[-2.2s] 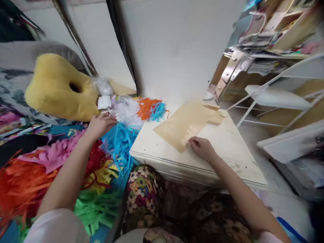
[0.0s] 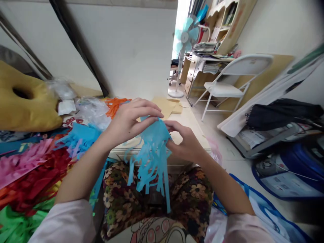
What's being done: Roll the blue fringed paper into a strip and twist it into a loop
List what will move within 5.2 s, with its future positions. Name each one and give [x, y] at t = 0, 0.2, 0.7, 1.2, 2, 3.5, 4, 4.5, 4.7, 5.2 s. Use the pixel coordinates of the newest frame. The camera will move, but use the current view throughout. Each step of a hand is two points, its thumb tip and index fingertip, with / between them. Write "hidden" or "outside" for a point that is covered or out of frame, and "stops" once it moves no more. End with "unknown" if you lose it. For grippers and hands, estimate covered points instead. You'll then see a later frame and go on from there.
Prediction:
blue fringed paper: [154, 143] [161, 140] [163, 138] [169, 138] [162, 165] [166, 168] [166, 168] [181, 179] [173, 157] [172, 136]
left hand: [157, 118]/[163, 117] [156, 119]/[162, 119] [156, 120]/[157, 111] [158, 129]/[157, 133] [164, 153]/[156, 155] [163, 140]/[158, 144] [158, 138]/[159, 141] [151, 199]/[168, 210] [144, 178]/[151, 173] [142, 138]/[143, 136]
right hand: [166, 139]/[158, 125] [170, 134]/[162, 130] [172, 129]/[169, 131] [188, 129]/[178, 127] [179, 156]/[169, 143] [184, 150]/[165, 151] [178, 171]/[162, 179] [193, 158]/[200, 166] [201, 156]/[199, 154] [203, 142]/[200, 141]

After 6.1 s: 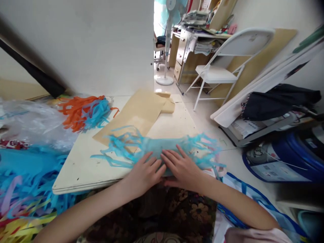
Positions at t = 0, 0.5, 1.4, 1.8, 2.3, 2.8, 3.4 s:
blue fringed paper: [161, 147] [165, 155] [164, 158] [165, 157] [158, 154] [156, 159] [163, 160]
left hand: [161, 175]/[163, 166] [159, 162]/[154, 165] [153, 167]/[151, 171] [154, 165]/[151, 169] [155, 161]/[154, 166] [151, 155]/[146, 163] [152, 155]/[142, 160]
right hand: [163, 183]/[158, 159] [176, 165]/[172, 164] [188, 174]/[182, 148] [216, 141]/[206, 133] [159, 171]/[155, 160] [164, 160]/[161, 158] [175, 156]/[182, 160]

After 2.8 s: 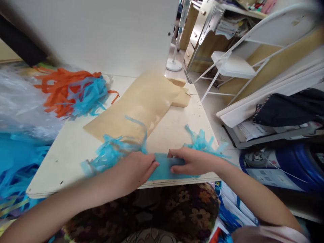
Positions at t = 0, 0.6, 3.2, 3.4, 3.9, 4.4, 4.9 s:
blue fringed paper: [163, 166] [170, 166] [167, 164] [166, 164] [161, 164] [163, 162] [166, 166]
left hand: [157, 161]/[149, 170] [158, 160]/[145, 164] [163, 167]/[156, 162] [160, 171]/[158, 160] [139, 167]/[148, 156] [188, 208]/[181, 166] [163, 206]/[161, 161]
right hand: [173, 170]/[169, 164] [185, 163]/[193, 169] [176, 162]/[176, 162] [170, 168]/[178, 163] [174, 175]/[180, 166] [176, 173]/[179, 165] [167, 186]/[170, 162]

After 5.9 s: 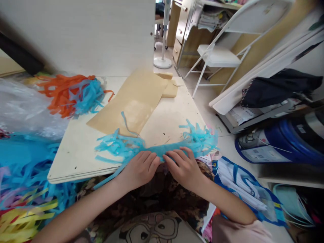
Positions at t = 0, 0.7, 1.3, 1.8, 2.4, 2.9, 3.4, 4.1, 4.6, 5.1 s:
left hand: [156, 160]/[157, 161] [152, 150]/[149, 154] [151, 148]/[148, 155] [150, 148]/[147, 155] [149, 148]/[147, 154] [150, 164]/[156, 152] [155, 168]/[155, 151] [160, 162]/[162, 151] [155, 159]/[154, 160] [150, 154]/[145, 158]
right hand: [169, 161]/[165, 158] [171, 154]/[168, 155] [159, 155]/[152, 147] [179, 151]/[179, 152] [180, 150]/[187, 153] [171, 158]/[166, 153] [156, 169]/[160, 143] [171, 159]/[172, 145] [169, 157]/[170, 159] [176, 150]/[182, 151]

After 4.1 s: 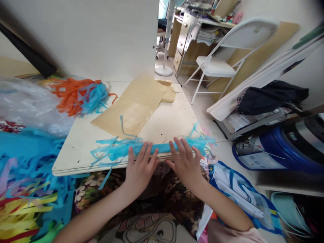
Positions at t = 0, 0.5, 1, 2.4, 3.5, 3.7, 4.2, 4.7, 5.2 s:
blue fringed paper: [162, 148] [158, 153] [160, 152] [156, 152] [157, 153] [158, 153] [154, 152] [157, 151] [158, 150]
left hand: [157, 159]/[159, 149] [152, 156]/[152, 157] [148, 152]/[143, 155] [148, 164]/[153, 155] [152, 156]/[154, 155] [150, 154]/[150, 155] [150, 151]/[150, 153] [145, 149]/[141, 154] [144, 148]/[140, 154]
right hand: [167, 157]/[169, 144] [165, 155]/[166, 158] [172, 149]/[178, 151] [170, 157]/[163, 146] [164, 155]/[163, 157] [167, 154]/[165, 156] [157, 152]/[158, 155] [170, 150]/[172, 153] [171, 149]/[175, 151]

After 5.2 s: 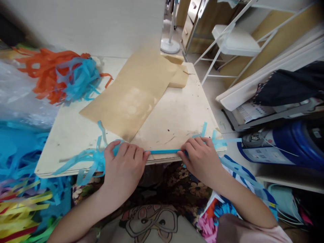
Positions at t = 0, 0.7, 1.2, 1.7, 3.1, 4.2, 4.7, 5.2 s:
blue fringed paper: [164, 152] [164, 150] [162, 149] [158, 149] [157, 149] [170, 158] [161, 155] [167, 160]
left hand: [147, 150]/[141, 157] [145, 145]/[143, 151] [149, 148]/[151, 150] [149, 151]/[152, 150] [150, 163]/[158, 149] [162, 164]/[165, 164] [45, 142]/[20, 124] [157, 170]/[153, 162]
right hand: [180, 150]/[185, 152] [180, 150]/[183, 150] [175, 150]/[175, 152] [168, 150]/[168, 153] [163, 162]/[159, 146] [184, 160]/[181, 152] [184, 159]/[183, 156] [184, 160]/[183, 158]

